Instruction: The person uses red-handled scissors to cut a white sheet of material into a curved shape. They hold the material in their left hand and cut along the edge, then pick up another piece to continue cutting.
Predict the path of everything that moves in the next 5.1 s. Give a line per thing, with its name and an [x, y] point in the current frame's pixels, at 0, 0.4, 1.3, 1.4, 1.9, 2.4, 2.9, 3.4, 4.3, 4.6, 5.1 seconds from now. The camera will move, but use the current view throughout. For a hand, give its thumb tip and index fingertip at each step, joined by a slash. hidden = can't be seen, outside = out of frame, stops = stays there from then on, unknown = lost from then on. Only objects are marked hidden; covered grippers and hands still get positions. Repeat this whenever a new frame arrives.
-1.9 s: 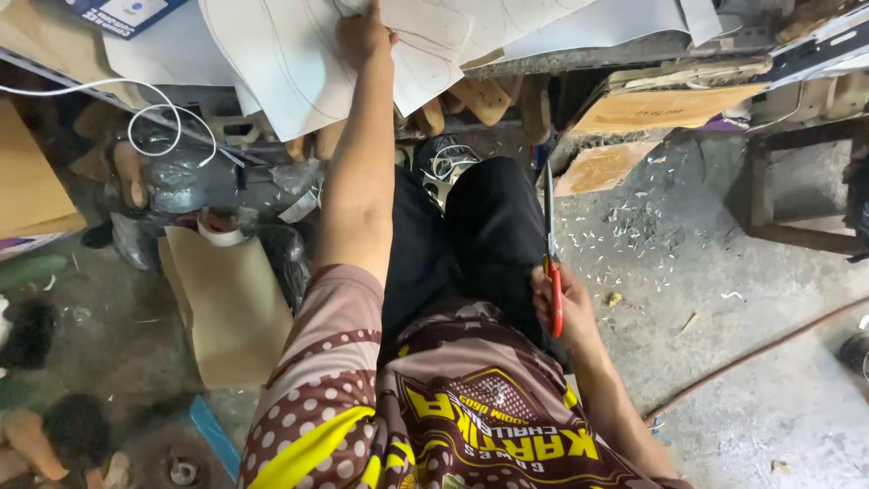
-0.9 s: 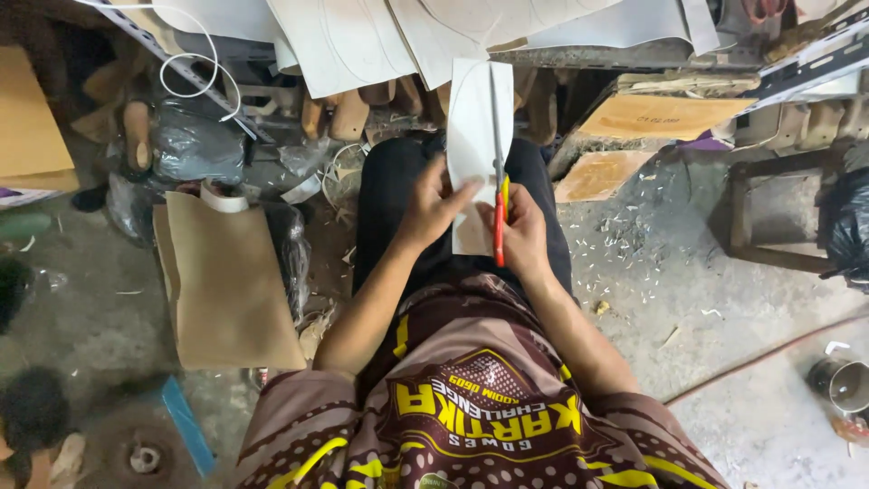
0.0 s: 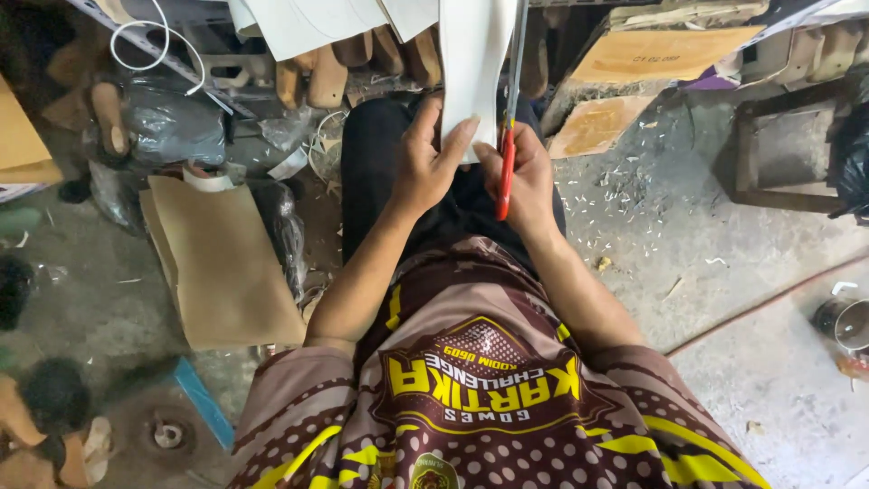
red-handled scissors: [511, 115] [515, 195] [504, 190] [503, 190] [505, 188] [506, 189] [505, 190] [509, 190] [510, 194] stops
white insole-shaped sheet: [472, 54] [407, 34] [421, 43] [427, 43] [434, 47] [436, 49] [436, 52] [450, 60] [443, 70] stops
left hand: [472, 121]/[466, 111] [443, 80]/[418, 52] [460, 92]/[429, 56] [463, 93]/[433, 57] [458, 91]/[430, 47] [462, 94]/[435, 49] [460, 97]/[432, 48] [471, 118]/[453, 70] [455, 105]/[438, 52] [446, 80]/[442, 59] [448, 87]/[440, 59]
right hand: [479, 146]/[490, 137] [513, 212]/[492, 218] [500, 213]/[484, 222] [498, 211]/[482, 219] [501, 210]/[486, 219] [502, 209]/[488, 219] [502, 209]/[488, 227] [506, 209]/[491, 223] [508, 216]/[497, 230] stops

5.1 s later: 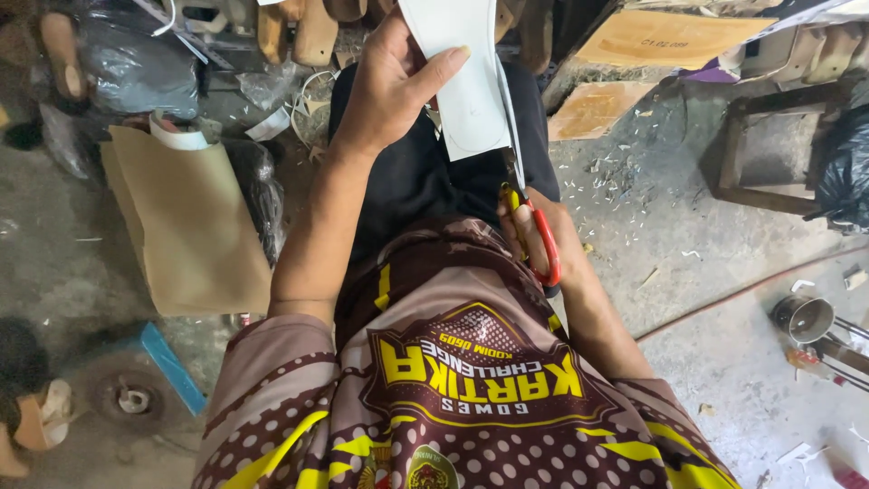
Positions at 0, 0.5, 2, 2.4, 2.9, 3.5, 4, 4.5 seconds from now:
red-handled scissors: [520, 182] [518, 183] [520, 186] [522, 193] [524, 196] [525, 203] [537, 214] [537, 217]
white insole-shaped sheet: [458, 38] [454, 44] [462, 66] [469, 80] [473, 81] [473, 86] stops
left hand: [462, 55]/[456, 21] [460, 60]/[454, 22] [476, 96]/[466, 87] [466, 61]/[459, 78] [466, 67]/[462, 82] [466, 74]/[459, 90] [476, 84]/[468, 110] [453, 49]/[459, 35]
right hand: [518, 206]/[500, 217] [511, 208]/[501, 221] [515, 206]/[500, 217] [519, 205]/[501, 219] [523, 208]/[498, 218] [519, 210]/[502, 227] [512, 195]/[512, 235] [545, 212]/[545, 236]

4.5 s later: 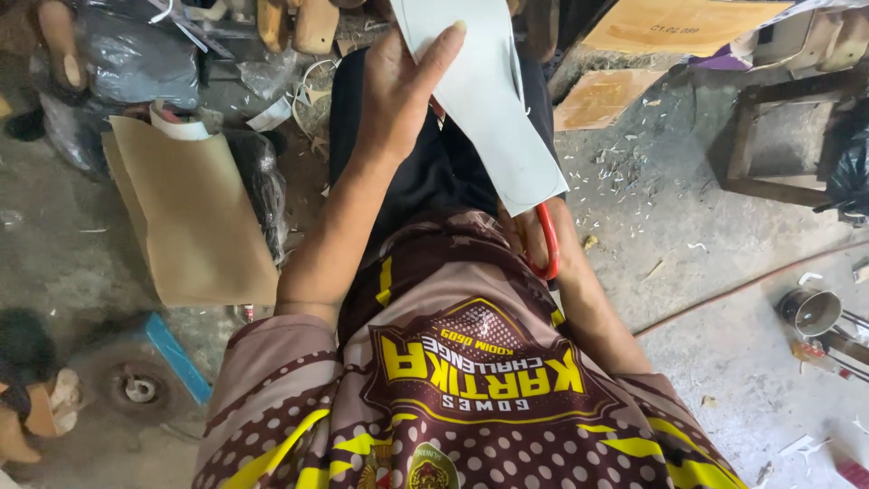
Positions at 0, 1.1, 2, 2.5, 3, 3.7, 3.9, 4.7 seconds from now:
red-handled scissors: [540, 211] [544, 164] [555, 165] [550, 157] [529, 157] [535, 158] [532, 159] [528, 159]
white insole-shaped sheet: [479, 82] [498, 115] [482, 117] [484, 104] [485, 107] [482, 120] [484, 121] [479, 94]
left hand: [453, 38]/[460, 23] [491, 90]/[479, 123] [478, 91]/[480, 100] [478, 65]/[479, 43] [481, 76]/[478, 51] [487, 91]/[484, 66] [488, 95]/[485, 70] [481, 65]/[482, 43]
right hand: [548, 206]/[548, 230] [531, 207]/[537, 219] [534, 187]/[532, 200] [536, 184]/[525, 192] [522, 187]/[513, 203] [533, 183]/[510, 195] [526, 185]/[524, 206] [524, 183]/[503, 198]

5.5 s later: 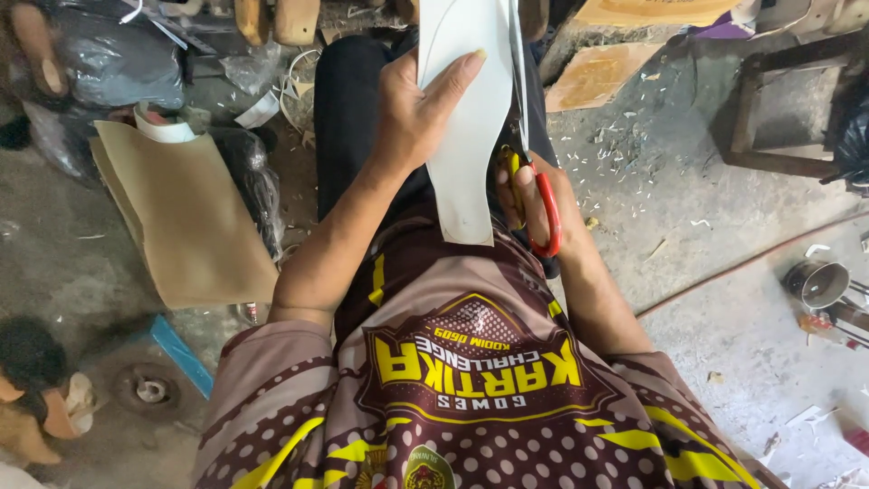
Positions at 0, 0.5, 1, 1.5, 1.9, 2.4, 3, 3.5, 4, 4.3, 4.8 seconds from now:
red-handled scissors: [524, 144] [531, 145] [534, 147] [535, 151] [536, 158] [539, 163] [539, 163] [522, 132] [523, 136] [525, 135] [530, 141]
white insole-shaped sheet: [467, 106] [471, 126] [456, 138] [444, 138] [425, 144] [410, 156] [393, 164] [429, 23] [413, 43] [414, 51] [402, 50]
left hand: [477, 66]/[483, 57] [492, 86]/[487, 98] [485, 98]/[474, 115] [482, 99]/[468, 115] [473, 106]/[461, 113] [465, 126]/[423, 129] [448, 137]/[412, 142] [469, 99]/[467, 64] [505, 74]/[494, 52] [504, 73]/[500, 61] [500, 79]/[492, 64]
right hand: [522, 170]/[499, 186] [532, 172]/[500, 178] [535, 179]/[501, 180] [538, 177]/[510, 189] [539, 185]/[518, 200] [544, 196]/[529, 203] [546, 196]/[540, 207] [524, 146]/[493, 169] [523, 162]/[485, 165] [525, 165]/[490, 169] [528, 165]/[502, 180]

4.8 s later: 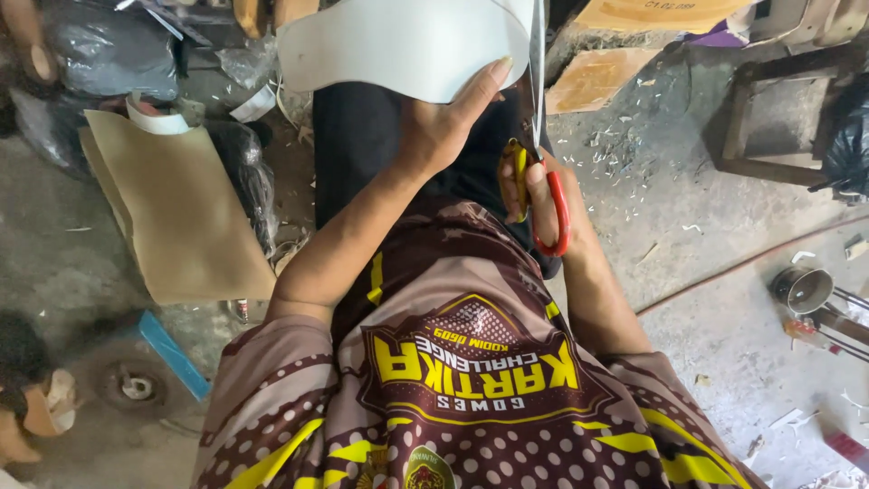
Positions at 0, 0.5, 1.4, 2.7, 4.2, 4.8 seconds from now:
red-handled scissors: [535, 141] [534, 151] [537, 164] stops
white insole-shaped sheet: [407, 46] [403, 35] [406, 38] [425, 44] [449, 57] [457, 67]
left hand: [506, 78]/[498, 63] [493, 89]/[488, 65] [474, 105]/[471, 62] [470, 74]/[461, 61] [464, 63]/[441, 104] [472, 79]/[470, 90]
right hand: [533, 166]/[505, 180] [536, 179]/[506, 186] [539, 190]/[523, 206] [537, 190]/[521, 204] [537, 193]/[512, 198] [537, 198]/[514, 200]

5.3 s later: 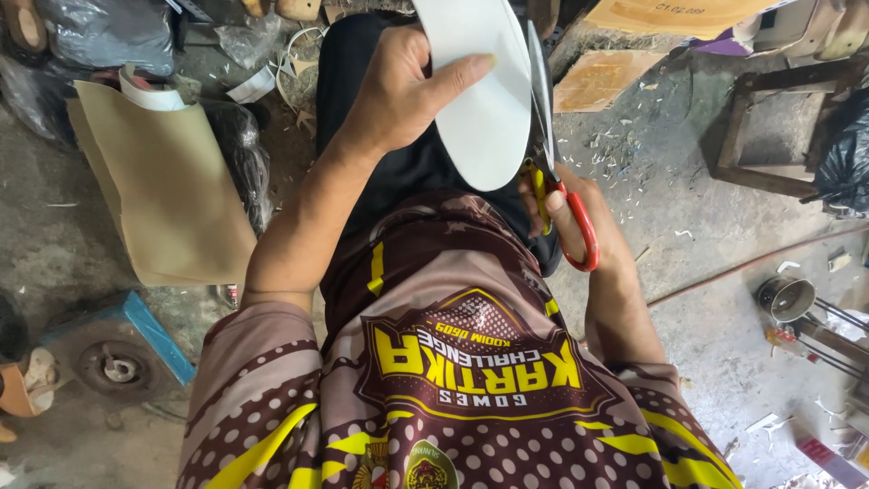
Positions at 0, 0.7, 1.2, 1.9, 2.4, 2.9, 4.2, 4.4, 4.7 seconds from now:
left hand: [489, 61]/[485, 76] [481, 59]/[472, 79] [488, 78]/[467, 101] [471, 28]/[451, 58] [477, 27]/[461, 58] [484, 31]/[444, 69] [479, 33]/[466, 45] [476, 18]/[466, 39] [480, 18]/[448, 63]
right hand: [550, 197]/[522, 197] [548, 193]/[530, 208] [546, 193]/[531, 209] [537, 189]/[523, 201] [541, 189]/[520, 198] [542, 189]/[521, 200] [530, 186]/[532, 206] [534, 190]/[524, 202] [527, 189]/[526, 209]

